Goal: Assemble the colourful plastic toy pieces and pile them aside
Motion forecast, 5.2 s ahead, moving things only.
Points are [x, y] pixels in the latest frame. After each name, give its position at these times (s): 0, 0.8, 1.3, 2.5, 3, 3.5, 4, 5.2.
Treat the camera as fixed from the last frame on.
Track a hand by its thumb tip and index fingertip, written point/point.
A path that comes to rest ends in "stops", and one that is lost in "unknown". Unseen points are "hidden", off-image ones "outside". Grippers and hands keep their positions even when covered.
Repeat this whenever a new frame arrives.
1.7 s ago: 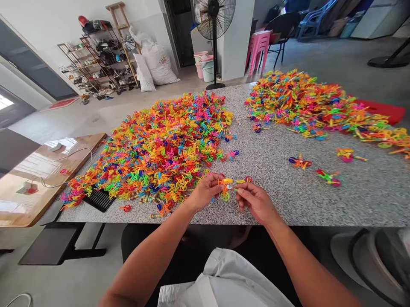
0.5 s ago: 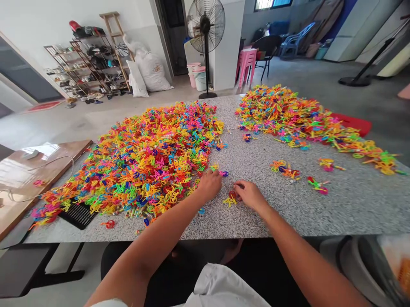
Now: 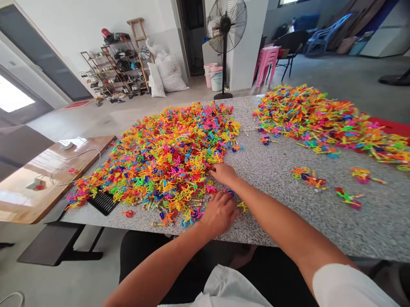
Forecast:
yellow-green stick with white tip: hidden hidden [246, 196] [247, 203] [218, 223] [208, 205] [228, 188] [218, 203]
orange and dark blue plastic toy piece: hidden hidden hidden hidden hidden hidden [196, 187] [213, 200]
left hand: [237, 210]/[235, 204] [231, 209]/[232, 205] [232, 196]/[229, 198] unknown
right hand: [211, 172]/[214, 172] [227, 176]/[228, 175] [251, 203]/[249, 202] [251, 204]/[251, 204] [222, 224]/[221, 223] [207, 206]/[204, 204] [228, 192]/[231, 191] [220, 206]/[220, 203]

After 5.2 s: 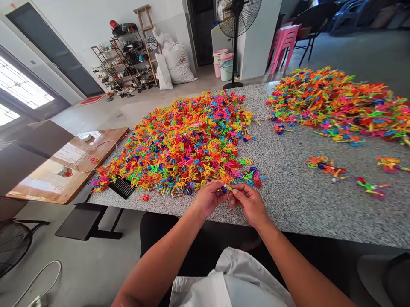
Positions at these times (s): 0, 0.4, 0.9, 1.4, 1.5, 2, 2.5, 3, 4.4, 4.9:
yellow-green stick with white tip: [231, 188] [231, 189] [234, 191] [241, 193] [243, 194] [247, 195] [248, 197] [249, 197] [258, 197] [257, 199]
orange and dark blue plastic toy piece: [225, 186] [224, 187] [227, 188] [234, 191] [236, 191] [241, 193] [241, 194] [240, 193] [247, 198] [247, 198]
left hand: [224, 183]/[224, 184] [222, 184]/[222, 184] [228, 185]/[226, 188] [237, 188]/[235, 192] [239, 189]/[237, 193] [242, 191]/[240, 194] [242, 191]/[242, 197] [243, 188]/[238, 193] [247, 191]/[244, 198] [249, 194]/[245, 200]
right hand: [233, 190]/[232, 189] [233, 191]/[232, 189] [237, 192]/[235, 191] [248, 195]/[244, 193] [248, 198]/[245, 195] [253, 196]/[250, 194] [251, 201]/[248, 197] stops

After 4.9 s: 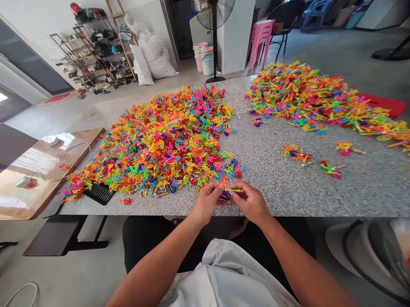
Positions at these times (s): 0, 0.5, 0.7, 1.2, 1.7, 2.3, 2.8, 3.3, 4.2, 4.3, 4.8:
orange and dark blue plastic toy piece: [225, 190] [227, 192] [228, 193] [317, 149] stops
pink and purple plastic toy piece: hidden hidden hidden hidden [222, 170] [170, 184] [119, 185] [132, 195] [172, 188] [174, 188] [179, 189]
left hand: [227, 186]/[224, 193] [228, 191]/[223, 197] [230, 193]/[227, 200] [211, 182]/[211, 181] [226, 183]/[224, 180] [189, 180]/[188, 185] [153, 178]/[152, 179] [163, 189]/[163, 193] [189, 181]/[193, 184] [190, 181]/[194, 185] [194, 184]/[197, 187]
right hand: [229, 192]/[229, 190] [231, 195]/[232, 194] [231, 196]/[232, 196] [259, 163]/[259, 161] [230, 175]/[230, 173] [220, 166]/[219, 166] [188, 180]/[189, 181] [191, 177]/[192, 176] [198, 189]/[200, 187] [199, 189]/[201, 187] [200, 191]/[202, 190]

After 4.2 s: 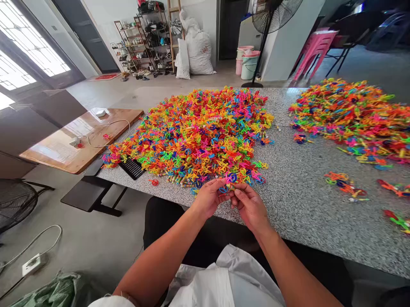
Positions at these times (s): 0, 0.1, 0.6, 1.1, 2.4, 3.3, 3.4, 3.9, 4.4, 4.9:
pink and purple plastic toy piece: [227, 183] [229, 183] [232, 186] [375, 203] stops
yellow and light blue plastic toy piece: [199, 192] [199, 192] [199, 192] [201, 189] [216, 189] [225, 193] [227, 193] [234, 194] [341, 178] hidden
left hand: [227, 180]/[228, 184] [228, 180]/[229, 185] [231, 184]/[231, 188] [201, 194]/[200, 192] [216, 191]/[212, 195] [226, 194]/[221, 200] [227, 195]/[221, 200] [230, 196]/[228, 203] [191, 186]/[190, 182] [197, 189]/[194, 183]
right hand: [236, 191]/[236, 189] [237, 191]/[237, 189] [237, 193]/[236, 192] [273, 184]/[270, 183] [226, 187]/[226, 187] [233, 193]/[234, 193] [235, 194]/[236, 194] [240, 198]/[241, 198] [278, 178]/[275, 176] [225, 174]/[223, 173]

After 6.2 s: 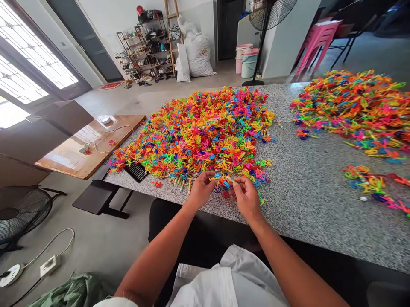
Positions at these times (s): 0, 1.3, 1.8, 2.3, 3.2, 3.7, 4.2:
blue, yellow and purple plastic toy piece: [222, 181] [225, 186] [226, 188] [228, 192] [348, 170] stops
orange, red and blue plastic toy piece: hidden hidden hidden hidden [206, 176] [211, 182] [223, 186]
left hand: [218, 182]/[216, 176] [224, 184]/[221, 177] [226, 187]/[222, 181] [228, 193]/[227, 185] [213, 178]/[209, 176] [213, 185]/[211, 182] [226, 185]/[223, 186]
right hand: [233, 183]/[233, 181] [236, 188]/[233, 187] [237, 189]/[234, 189] [235, 196]/[233, 196] [240, 173]/[238, 173] [244, 170]/[248, 170] [242, 187]/[242, 187]

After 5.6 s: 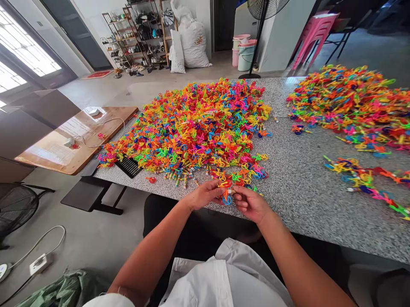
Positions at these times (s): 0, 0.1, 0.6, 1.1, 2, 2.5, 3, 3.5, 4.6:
orange, red and blue plastic toy piece: [227, 190] [227, 190] [233, 191] [318, 171] [358, 175] stops
green and red plastic toy piece: hidden hidden hidden hidden [227, 181] [227, 179] [227, 176] [227, 173] [235, 184]
small stick with white tip: hidden hidden hidden hidden hidden hidden hidden [236, 176] [248, 187]
left hand: [229, 190]/[226, 193] [230, 191]/[226, 195] [229, 193]/[226, 198] [231, 180]/[230, 176] [225, 182]/[226, 175] [239, 187]/[235, 176] [232, 181]/[230, 176] [228, 172]/[224, 173] [232, 182]/[231, 184]
right hand: [233, 187]/[235, 190] [233, 188]/[235, 190] [238, 190]/[240, 195] [315, 181]/[310, 183] [238, 162]/[237, 161] [240, 162]/[237, 161] unknown

